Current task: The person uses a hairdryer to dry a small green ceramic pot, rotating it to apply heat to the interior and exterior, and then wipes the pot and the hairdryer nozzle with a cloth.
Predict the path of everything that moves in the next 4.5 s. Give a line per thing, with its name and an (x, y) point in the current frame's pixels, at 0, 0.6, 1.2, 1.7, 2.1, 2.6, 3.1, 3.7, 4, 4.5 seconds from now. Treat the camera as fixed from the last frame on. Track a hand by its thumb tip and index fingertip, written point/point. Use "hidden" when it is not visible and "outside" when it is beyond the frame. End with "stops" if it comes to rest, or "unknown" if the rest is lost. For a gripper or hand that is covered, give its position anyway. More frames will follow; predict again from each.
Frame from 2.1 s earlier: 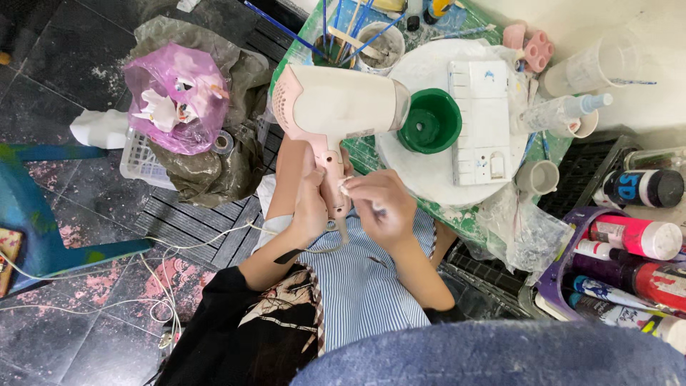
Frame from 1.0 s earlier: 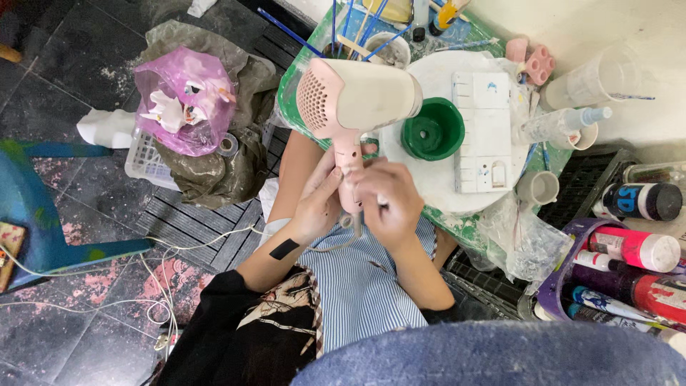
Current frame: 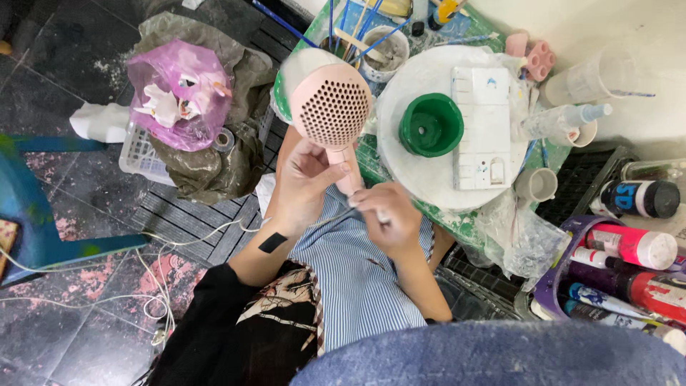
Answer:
pink and white hairdryer: (330, 118) (320, 117) (317, 100) (326, 106) (338, 116) (332, 117) (341, 134) (344, 137) (349, 139) (337, 136)
small crumpled white tissue: (367, 209) (353, 206) (399, 191) (351, 195) (363, 194) (372, 185) (328, 170) (392, 172) (349, 168) (420, 165)
left hand: (345, 167)/(339, 137) (346, 163)/(332, 138) (320, 147)/(334, 126) (303, 135)/(335, 130) (314, 142)/(347, 144) (335, 161)/(340, 146) (340, 192)/(342, 164) (343, 178)/(352, 172) (339, 174)/(353, 162) (315, 154)/(341, 163)
right hand: (363, 200)/(366, 203) (351, 205)/(347, 206) (393, 188)/(403, 181) (352, 197)/(353, 196) (361, 195)/(367, 188) (362, 185)/(370, 183) (335, 177)/(329, 168) (381, 165)/(395, 168) (351, 173)/(356, 175) (419, 160)/(437, 168)

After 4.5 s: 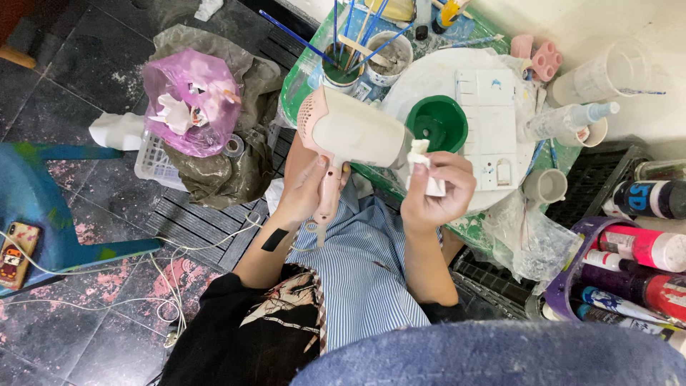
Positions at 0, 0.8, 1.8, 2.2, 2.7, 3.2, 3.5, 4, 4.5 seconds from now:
pink and white hairdryer: (343, 139) (345, 145) (328, 133) (315, 132) (320, 133) (330, 136) (321, 132) (348, 148) (328, 141)
small crumpled white tissue: (424, 167) (356, 179) (362, 178) (387, 174) (376, 177) (348, 189) (339, 206) (346, 206) (375, 192)
left hand: (321, 158)/(347, 166) (322, 168)/(345, 183) (300, 145)/(336, 159) (291, 137)/(326, 156) (307, 138)/(333, 164) (312, 140)/(344, 150) (308, 142)/(333, 146) (328, 164)/(348, 174) (310, 153)/(333, 150)
right hand: (423, 162)/(441, 170) (358, 173)/(361, 178) (357, 176)/(368, 181) (380, 171)/(394, 170) (370, 180)/(385, 176) (347, 192)/(353, 190) (335, 203)/(342, 204) (347, 202)/(354, 206) (373, 193)/(383, 196)

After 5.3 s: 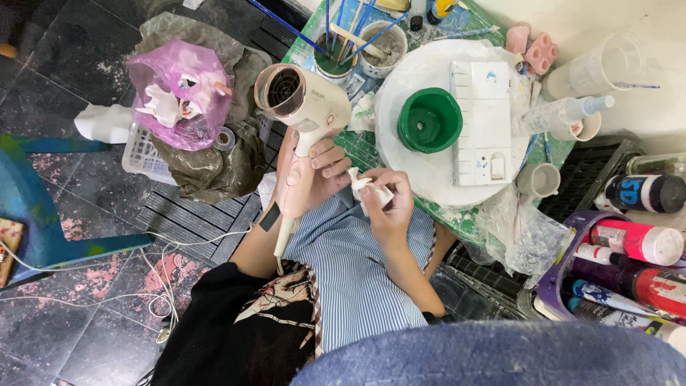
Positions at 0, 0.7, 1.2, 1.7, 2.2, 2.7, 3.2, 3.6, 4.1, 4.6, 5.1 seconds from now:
pink and white hairdryer: (304, 118) (162, 165) (167, 200) (190, 179) stops
small crumpled white tissue: (368, 187) (311, 170) (234, 183) (241, 177) (249, 160) (245, 155) (158, 118) (174, 110) stops
cup of paintbrushes: (333, 58) (333, 58) (333, 58) (333, 58) (333, 58) (333, 58) (333, 58) (333, 58) (333, 58) (343, 76) (345, 64)
green-stained white tissue: (329, 110) (329, 110) (329, 110) (329, 110) (329, 110) (329, 110) (329, 110) (329, 110) (329, 110) (331, 124) (318, 121)
left hand: (295, 126)/(311, 153) (178, 167)/(189, 170) (171, 198)/(181, 196) (200, 182)/(200, 195) (242, 161)/(250, 154) (252, 159)/(250, 153) (184, 130)/(177, 132) (222, 122)/(207, 107) (292, 125)/(292, 112) (342, 97)/(333, 40) (344, 85)/(337, 37)
right hand: (364, 188)/(378, 184) (320, 176)/(320, 164) (253, 190)/(248, 184) (259, 185)/(255, 179) (263, 164)/(266, 156) (263, 166)/(254, 149) (277, 168)/(271, 149) (327, 135)/(334, 113) (331, 136)/(333, 125) (325, 129)/(332, 117) (319, 143)/(323, 132)

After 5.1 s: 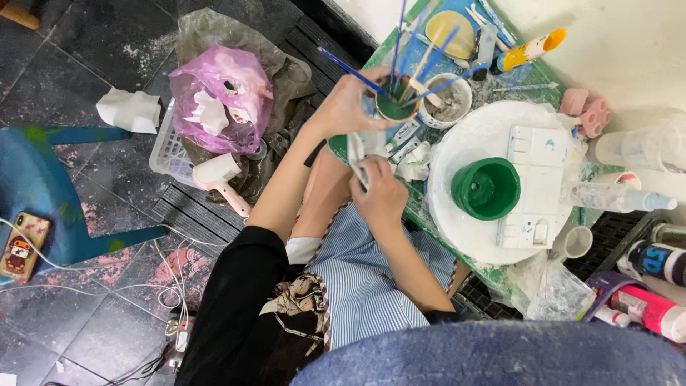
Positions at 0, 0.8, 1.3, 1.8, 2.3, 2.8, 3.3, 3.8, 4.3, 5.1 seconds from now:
green-stained white tissue: (357, 153) (375, 172) (297, 181) (200, 111) (196, 110) (201, 122) (194, 105) (194, 105) (194, 105) hidden
crumpled stained white tissue: (415, 162) (405, 180) (301, 159) (190, 118) (159, 106) (164, 97) stops
loose white tissue: (280, 201) (280, 201) (280, 201) (280, 201) (280, 201) (280, 201) (280, 201) (285, 199) (290, 197) (238, 117)
left hand: (392, 125)/(393, 74) (374, 130)/(363, 91) (303, 176)/(305, 154) (223, 121)/(214, 111) (211, 127)/(181, 120) (222, 134)/(219, 122) (286, 183)/(286, 181) (293, 175)/(291, 172) (283, 189)/(281, 181) (229, 114)/(216, 108)
right hand: (355, 176)/(361, 166) (392, 199)/(399, 190) (321, 192)/(316, 172) (305, 198)/(299, 173) (315, 186)/(309, 164) (296, 187)/(289, 170) (249, 126)/(242, 96) (253, 147)/(246, 118) (259, 145)/(251, 126) (255, 136)/(250, 128)

